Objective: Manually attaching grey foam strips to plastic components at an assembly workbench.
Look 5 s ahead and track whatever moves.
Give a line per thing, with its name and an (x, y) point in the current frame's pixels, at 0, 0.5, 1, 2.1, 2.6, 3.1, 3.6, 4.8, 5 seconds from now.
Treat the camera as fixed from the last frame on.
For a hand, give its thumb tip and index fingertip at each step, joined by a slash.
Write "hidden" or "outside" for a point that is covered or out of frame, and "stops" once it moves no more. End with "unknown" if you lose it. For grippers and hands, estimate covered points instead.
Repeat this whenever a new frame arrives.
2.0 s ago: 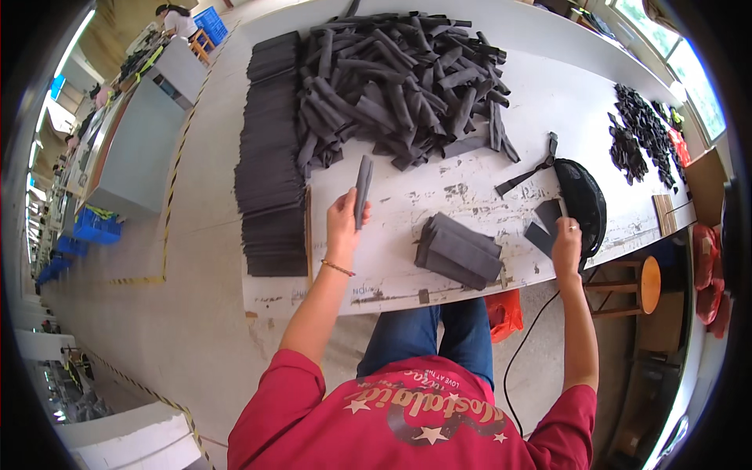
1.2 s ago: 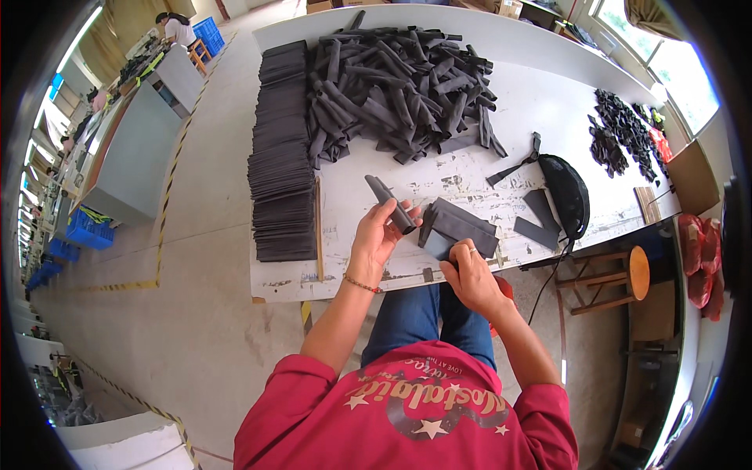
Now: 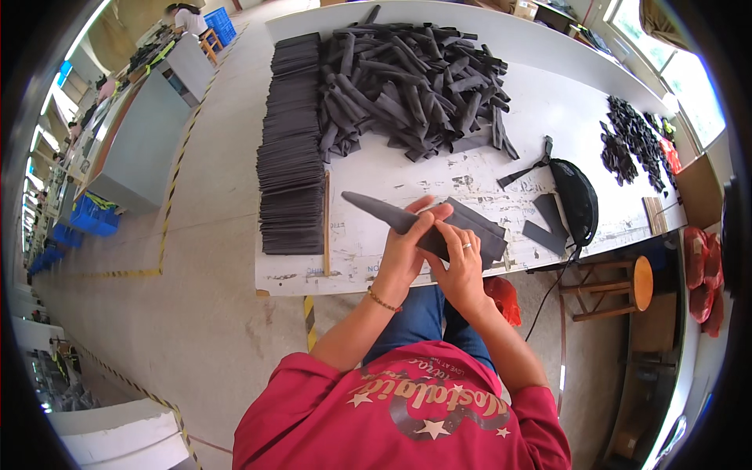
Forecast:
grey fabric sleeve: (388, 215) (390, 213) (395, 221) (394, 221) (396, 220) (403, 220) (402, 215) (383, 220) (387, 222)
left hand: (427, 214)/(429, 201) (413, 211)/(431, 208) (416, 212)/(433, 207) (394, 207)/(414, 198) (390, 200)/(404, 191) (366, 201)/(373, 198) (365, 197)/(364, 198) (372, 201)/(392, 197) (376, 201)/(396, 197)
right hand: (434, 252)/(445, 222) (435, 261)/(442, 244) (438, 257)/(442, 246) (431, 248)/(433, 240) (435, 229)/(435, 230) (444, 224)/(444, 229) (438, 232)/(437, 225) (425, 236)/(428, 225) (421, 234)/(419, 233)

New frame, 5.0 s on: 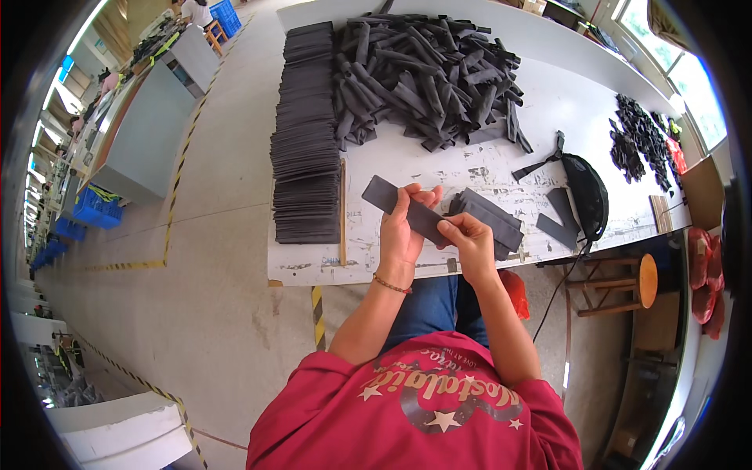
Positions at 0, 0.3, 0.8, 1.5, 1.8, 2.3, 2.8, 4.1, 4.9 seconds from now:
grey fabric sleeve: (408, 210) (423, 208) (456, 243) (460, 249) (456, 252) (458, 250) (457, 248) (492, 220) (492, 220)
left hand: (397, 189)/(417, 185) (395, 192)/(395, 192) (440, 221)/(441, 220) (444, 221)/(450, 225) (449, 229)/(448, 233) (452, 242)/(452, 250) (449, 243)/(452, 250) (342, 102)/(347, 105) (366, 137)/(368, 139)
right hand: (442, 223)/(439, 222) (458, 233)/(454, 222) (469, 219)/(462, 212) (466, 228)/(460, 229) (468, 227)/(463, 229) (469, 223)/(463, 227) (473, 222)/(466, 226) (558, 237)/(563, 227) (553, 243)/(553, 238)

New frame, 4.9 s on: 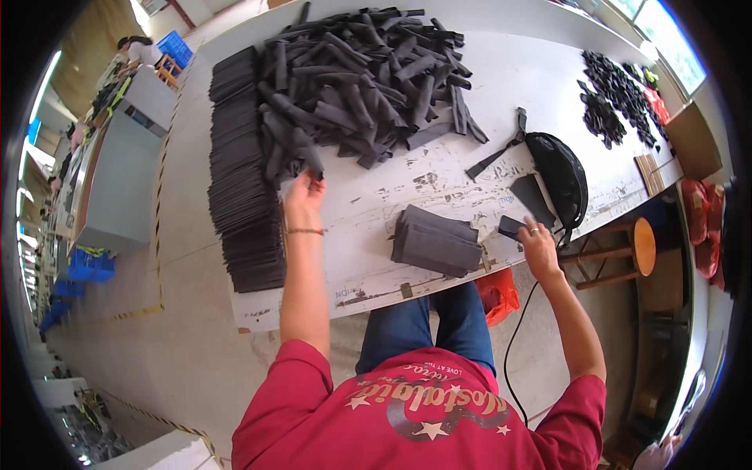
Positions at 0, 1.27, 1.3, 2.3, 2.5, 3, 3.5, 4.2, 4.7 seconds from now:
grey fabric sleeve: (308, 154) (342, 235) (344, 234) (338, 242) (326, 251) (333, 247) (329, 250) (327, 248) (356, 296)
flat black insert strip: (517, 230) (387, 281) (389, 280) (377, 273) (371, 283) (369, 284) (358, 280) (354, 282) hidden
left hand: (306, 164)/(309, 165) (342, 237)/(349, 228) (343, 236)/(350, 228) (368, 249)/(355, 227) (356, 242)/(367, 231) (356, 241)/(378, 237) (339, 234)/(360, 222) (311, 232)/(332, 216) (382, 284)/(400, 289)
right hand: (527, 240)/(526, 234) (406, 282)/(399, 256) (407, 281)/(400, 256) (397, 270)/(391, 249) (390, 280)/(389, 258) (400, 282)/(399, 272) (396, 272)/(395, 267) (399, 268)/(401, 266) (372, 276)/(359, 266)

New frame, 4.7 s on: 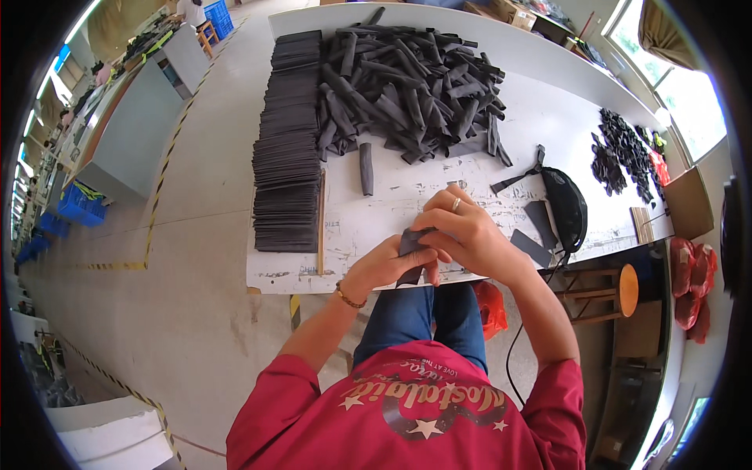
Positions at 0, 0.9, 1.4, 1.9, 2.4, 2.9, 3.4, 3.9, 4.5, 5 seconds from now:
grey fabric sleeve: (411, 254) (400, 269) (399, 278) (368, 233) (367, 230) (363, 230) (361, 226) (366, 219) (372, 229) (459, 238)
left hand: (433, 249)/(444, 258) (417, 275)/(425, 285) (418, 282)/(423, 293) (368, 215)/(385, 210) (370, 219)/(387, 215) (362, 221)/(382, 215) (362, 217)/(381, 210) (360, 209)/(382, 197) (338, 207)/(348, 201) (332, 183)/(339, 180)
right hand: (436, 233)/(431, 220) (438, 262)/(433, 253) (431, 258)/(429, 241) (402, 276)/(408, 266) (410, 262)/(414, 258) (403, 260)/(407, 256) (400, 253)/(404, 249) (398, 244)/(408, 243) (414, 235)/(421, 235) (490, 241)/(490, 243)

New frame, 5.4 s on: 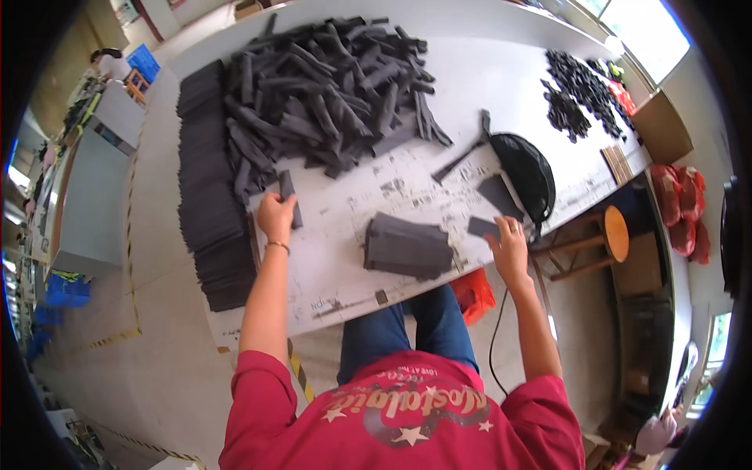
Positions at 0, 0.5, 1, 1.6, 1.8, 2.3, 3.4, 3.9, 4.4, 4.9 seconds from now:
grey fabric sleeve: (290, 199) (292, 202) (311, 219) (324, 232) (328, 226) (326, 235) (312, 246) (310, 256) (323, 255) (325, 261)
flat black insert strip: (486, 229) (490, 233) (397, 269) (405, 270) (405, 270) (413, 267) (370, 290) (356, 285) hidden hidden
left hand: (295, 193)/(281, 197) (286, 198)/(300, 208) (311, 214)/(320, 212) (332, 231)/(339, 220) (334, 228)/(342, 222) (334, 232)/(339, 220) (345, 253)/(366, 241) (332, 253)/(354, 239) (325, 247)/(346, 235) (336, 258)/(357, 248)
right hand: (490, 240)/(496, 224) (504, 230)/(501, 225) (405, 276)/(410, 259) (405, 265)/(398, 253) (399, 269)/(391, 260) (403, 261)/(393, 251) (379, 288)/(378, 273) (369, 290)/(369, 281) (380, 289)/(379, 285) (376, 284)/(375, 282)

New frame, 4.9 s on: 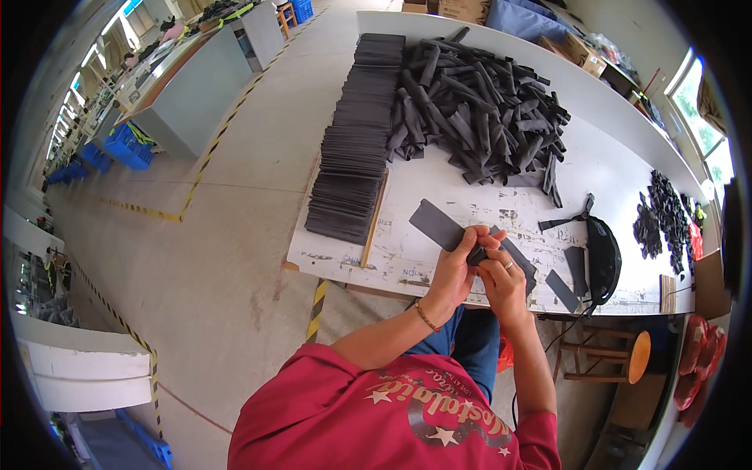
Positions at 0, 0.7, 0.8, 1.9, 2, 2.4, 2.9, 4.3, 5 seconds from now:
grey fabric sleeve: (448, 231) (436, 227) (429, 220) (454, 227) (451, 230) (452, 242) (452, 239) (452, 252) (477, 264)
left hand: (468, 230)/(485, 232) (451, 213)/(471, 210) (440, 207)/(461, 202) (437, 214)/(437, 220) (437, 217)/(436, 223) (439, 209)/(451, 207) (446, 213)/(454, 207) (451, 220)/(453, 222) (455, 227)/(454, 226)
right hand: (480, 269)/(484, 265) (475, 253)/(481, 251) (489, 253)/(492, 251) (491, 260)/(489, 249) (494, 257)/(495, 245) (484, 261)/(481, 254) (474, 264)/(476, 257) (473, 259)/(470, 261) (503, 275)/(501, 275)

